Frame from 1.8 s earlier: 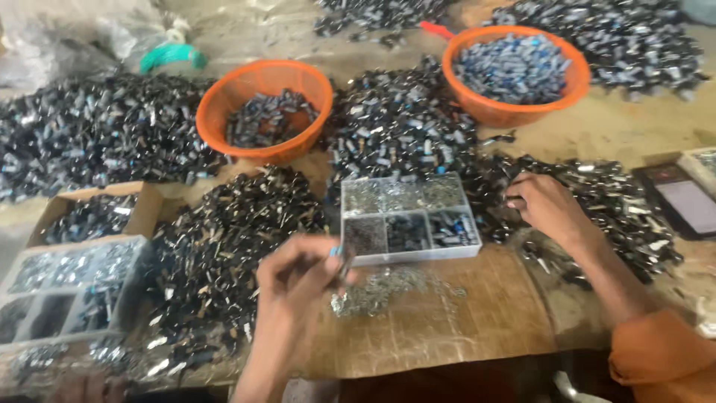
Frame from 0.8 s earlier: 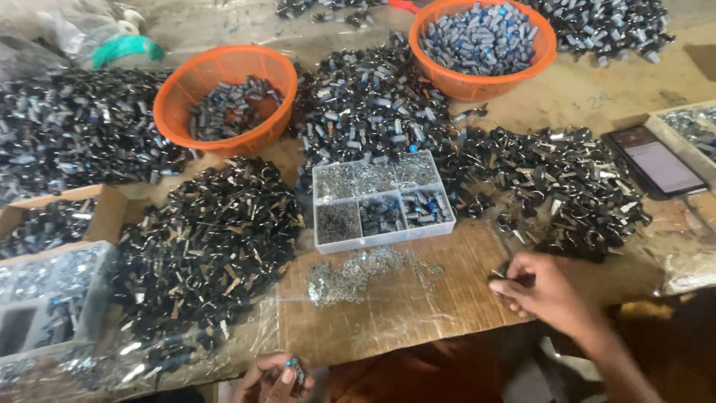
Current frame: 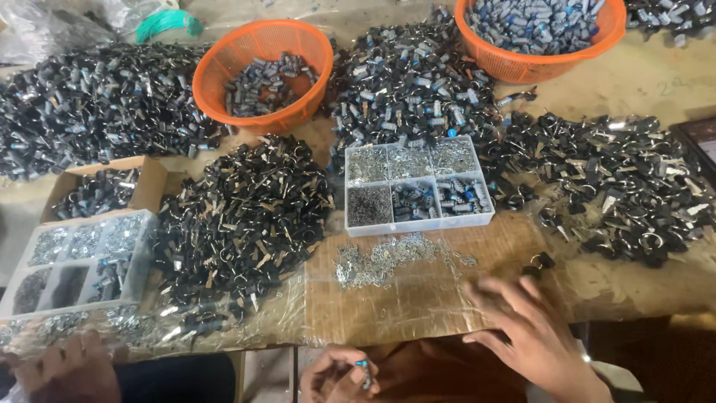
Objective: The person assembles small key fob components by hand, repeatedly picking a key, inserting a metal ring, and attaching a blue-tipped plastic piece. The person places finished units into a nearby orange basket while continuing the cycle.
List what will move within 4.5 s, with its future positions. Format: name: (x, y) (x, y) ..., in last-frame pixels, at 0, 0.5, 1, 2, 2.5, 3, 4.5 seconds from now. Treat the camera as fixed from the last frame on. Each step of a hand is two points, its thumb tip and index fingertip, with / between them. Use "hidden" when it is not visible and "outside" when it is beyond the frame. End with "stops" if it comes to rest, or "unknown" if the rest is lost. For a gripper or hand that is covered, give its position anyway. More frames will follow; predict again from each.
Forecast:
blue-tipped lock cylinder: (365, 373) (435, 367) (417, 380) (409, 364) (409, 364) (375, 364) (363, 371)
left hand: (360, 369)/(358, 360) (427, 362)/(429, 353) (418, 375)/(413, 369) (403, 362)/(405, 349) (409, 362)/(409, 351) (372, 360)/(371, 352) (356, 369)/(354, 357)
right hand: (476, 331)/(473, 301) (465, 358)/(460, 349) (429, 369)/(436, 359) (419, 356)/(411, 348) (424, 366)/(422, 360) (404, 343)/(392, 308) (409, 340)/(401, 332)

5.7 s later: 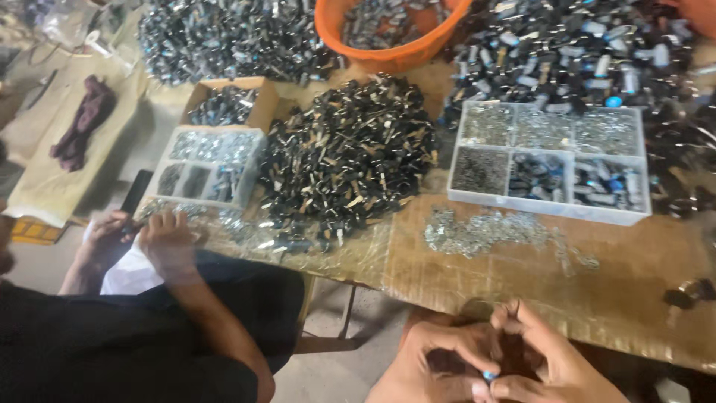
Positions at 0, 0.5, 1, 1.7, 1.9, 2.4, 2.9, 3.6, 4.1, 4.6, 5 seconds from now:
blue-tipped lock cylinder: (490, 383) (419, 314) (459, 326) (534, 365) (540, 364) (542, 366) (526, 349) (544, 363) (572, 397) (533, 365) (521, 357)
black-headed keys on a ring: (688, 294) (688, 294) (688, 294) (688, 294) (688, 294) (688, 294) (688, 294) (688, 294) (688, 294) (703, 314) (620, 386)
left hand: (480, 371)/(474, 356) (418, 319)/(415, 302) (458, 335)/(458, 312) (536, 377)/(538, 356) (535, 370)/(537, 349) (547, 379)/(545, 358) (524, 357)/(526, 336) (549, 373)/(548, 353) outside (471, 322)/(471, 311) (179, 178)/(179, 169)
right hand: (488, 370)/(490, 329) (458, 334)/(448, 309) (482, 332)/(469, 323) (556, 378)/(555, 367) (555, 370)/(555, 365) (565, 373)/(567, 376) (567, 342)/(585, 322) (569, 374)/(573, 374) outside (689, 328)/(704, 304) outside/(633, 390)

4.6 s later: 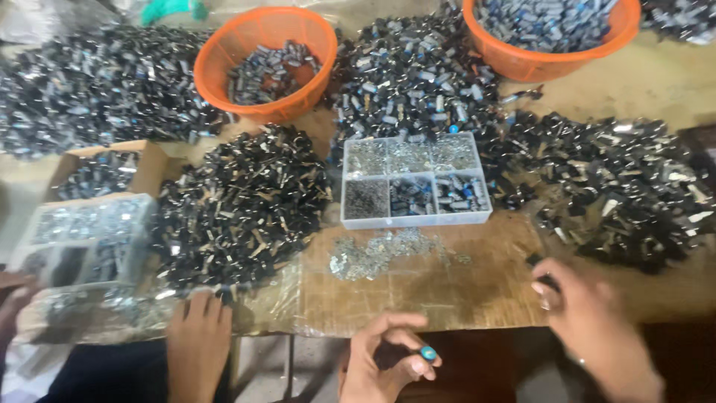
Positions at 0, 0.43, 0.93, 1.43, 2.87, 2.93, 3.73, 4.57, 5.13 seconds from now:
blue-tipped lock cylinder: (428, 356) (440, 356) (443, 376) hidden hidden hidden hidden hidden hidden
black-headed keys on a ring: (543, 278) (497, 354) (475, 369) hidden hidden hidden hidden hidden hidden
left hand: (375, 333)/(373, 323) (42, 261)/(42, 251) (63, 237)/(77, 227) (409, 327)/(413, 323) (354, 180)/(354, 159) (351, 177)/(353, 158) (355, 181)/(359, 166) (354, 176)/(351, 168) (355, 176)/(352, 168)
right hand: (532, 290)/(535, 270) (496, 374)/(492, 350) (474, 381)/(463, 360) (554, 288)/(551, 253) (374, 187)/(371, 176) (378, 183)/(370, 175) (378, 174)/(382, 157) (371, 169)/(374, 161) (378, 172)/(382, 162)

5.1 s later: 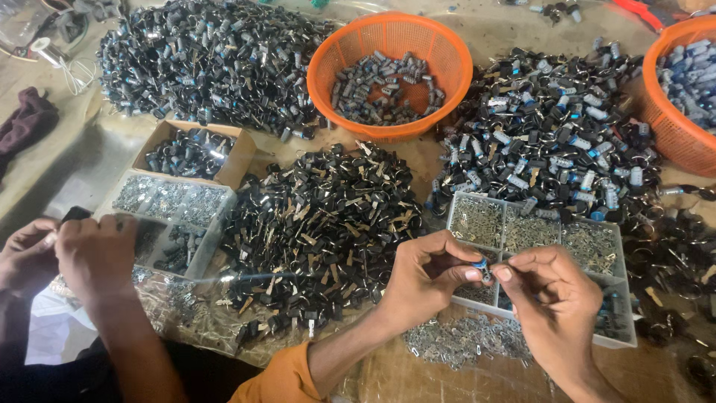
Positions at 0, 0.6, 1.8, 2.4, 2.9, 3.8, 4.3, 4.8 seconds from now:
left hand: (476, 271)/(476, 261) (476, 272)/(477, 260) (474, 272)/(480, 257) (476, 276)/(482, 259) (472, 270)/(480, 251) (469, 266)/(478, 245) (475, 271)/(482, 251) (475, 269)/(482, 253)
right hand: (503, 272)/(511, 263) (499, 278)/(508, 262) (496, 270)/(501, 253) (495, 273)/(504, 255) (485, 283)/(490, 274) (494, 266)/(501, 245) (494, 270)/(504, 243) (493, 272)/(502, 253)

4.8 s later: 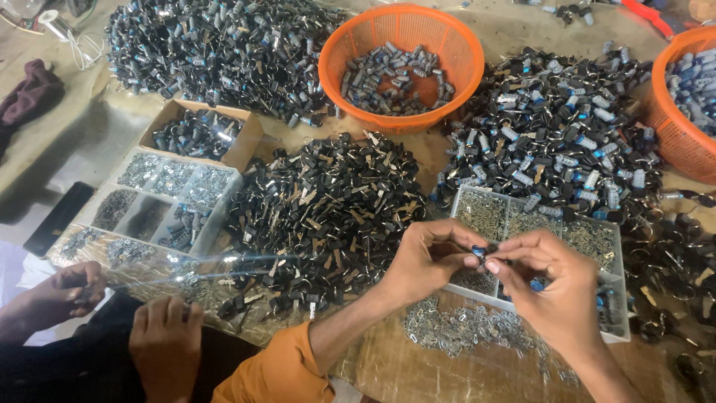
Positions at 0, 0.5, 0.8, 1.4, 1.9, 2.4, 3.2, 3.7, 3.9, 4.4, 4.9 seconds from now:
blue-tipped lock cylinder: (480, 257) (480, 256) (418, 187) (415, 187) (381, 396) (349, 391) outside outside outside outside outside
left hand: (475, 261)/(484, 245) (471, 256)/(486, 239) (418, 192)/(419, 177) (416, 186)/(416, 176) (382, 394)/(379, 382) (358, 382)/(353, 365) outside (187, 364)/(195, 348) outside outside outside
right hand: (493, 264)/(503, 246) (500, 265)/(499, 251) (431, 309)/(422, 286) (485, 260)/(479, 258) outside outside outside outside/(410, 358) outside/(426, 368) outside outside

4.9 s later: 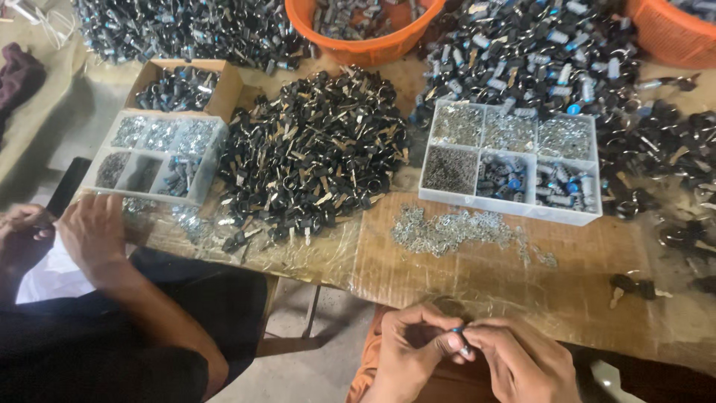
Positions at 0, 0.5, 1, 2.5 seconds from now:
blue-tipped lock cylinder: (462, 340) (487, 381) (462, 365) (486, 366)
left hand: (460, 337)/(458, 328) (492, 384)/(483, 369) (457, 357)/(461, 347) (489, 362)/(482, 355)
right hand: (482, 334)/(477, 330) (513, 348)/(524, 315) (531, 366)/(534, 358) (538, 337)/(564, 291)

